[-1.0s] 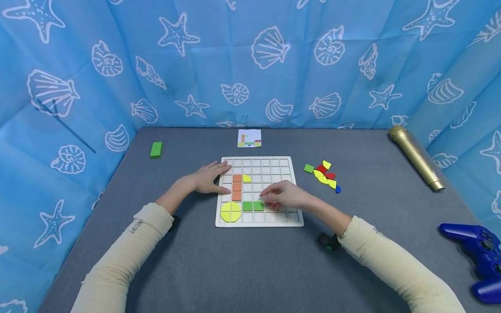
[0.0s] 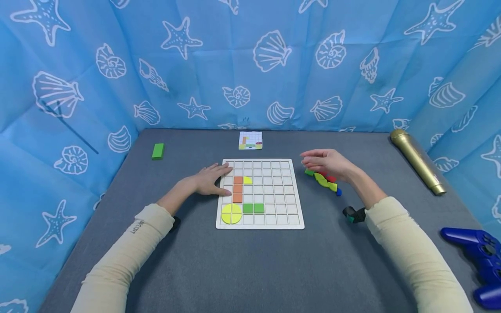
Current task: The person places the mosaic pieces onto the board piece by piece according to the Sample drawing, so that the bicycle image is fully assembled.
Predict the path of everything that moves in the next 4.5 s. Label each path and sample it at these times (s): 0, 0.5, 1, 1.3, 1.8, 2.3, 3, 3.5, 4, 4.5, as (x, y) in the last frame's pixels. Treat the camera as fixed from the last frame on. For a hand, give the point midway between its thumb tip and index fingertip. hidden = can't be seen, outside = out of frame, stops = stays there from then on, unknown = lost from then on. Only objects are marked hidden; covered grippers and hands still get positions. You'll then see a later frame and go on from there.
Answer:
green square tile: (309, 172) (309, 172) (309, 172) (310, 171) (309, 165) (302, 171) (288, 187) (281, 200) (271, 210) (272, 210)
right hand: (308, 158) (313, 160) (312, 169) (312, 169) (311, 166) (306, 170) (293, 188) (285, 199) (279, 204) (277, 204)

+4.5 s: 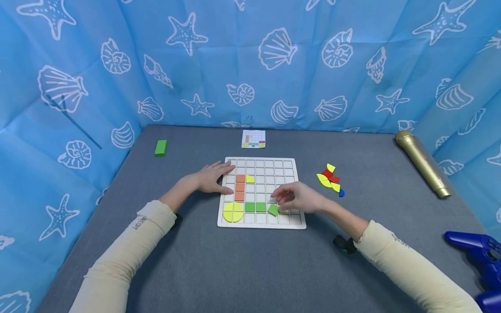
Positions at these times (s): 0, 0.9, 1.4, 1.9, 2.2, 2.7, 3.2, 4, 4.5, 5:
right hand: (280, 204) (275, 208) (278, 199) (280, 200) (278, 203) (282, 198) (289, 195) (333, 171) (351, 171) (349, 178)

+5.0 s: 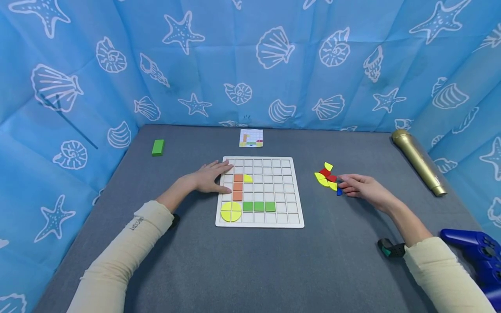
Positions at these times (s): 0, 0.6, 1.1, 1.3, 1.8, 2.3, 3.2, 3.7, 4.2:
blue semicircle tile: (339, 191) (339, 193) (340, 192) (339, 192) (337, 192) (335, 193) (329, 191) (316, 195) (299, 201)
right hand: (346, 177) (343, 188) (341, 191) (341, 191) (342, 193) (338, 192) (332, 187) (319, 193) (306, 199)

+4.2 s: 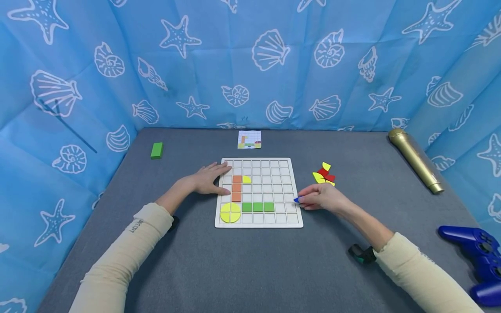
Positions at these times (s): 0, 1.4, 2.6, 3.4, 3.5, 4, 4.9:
blue semicircle tile: (297, 200) (260, 215) stops
right hand: (304, 199) (268, 216) (265, 212) (264, 212) (265, 212) (281, 197) (334, 177)

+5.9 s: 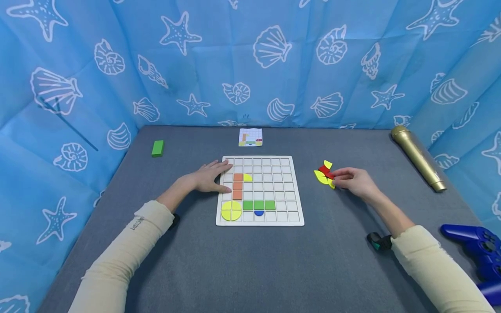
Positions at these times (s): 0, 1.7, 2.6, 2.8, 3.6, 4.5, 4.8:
yellow quarter-circle tile: (332, 183) (315, 187) (287, 199) (283, 200) (282, 204) stops
right hand: (337, 178) (318, 185) (290, 197) (288, 198) (287, 201) (285, 192) (285, 194)

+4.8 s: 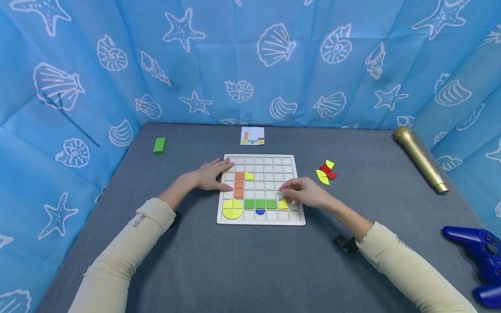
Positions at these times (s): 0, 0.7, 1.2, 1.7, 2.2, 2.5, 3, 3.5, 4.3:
right hand: (286, 193) (287, 194) (300, 185) (322, 175) (337, 172) (335, 173) (332, 173) (328, 179) (325, 182)

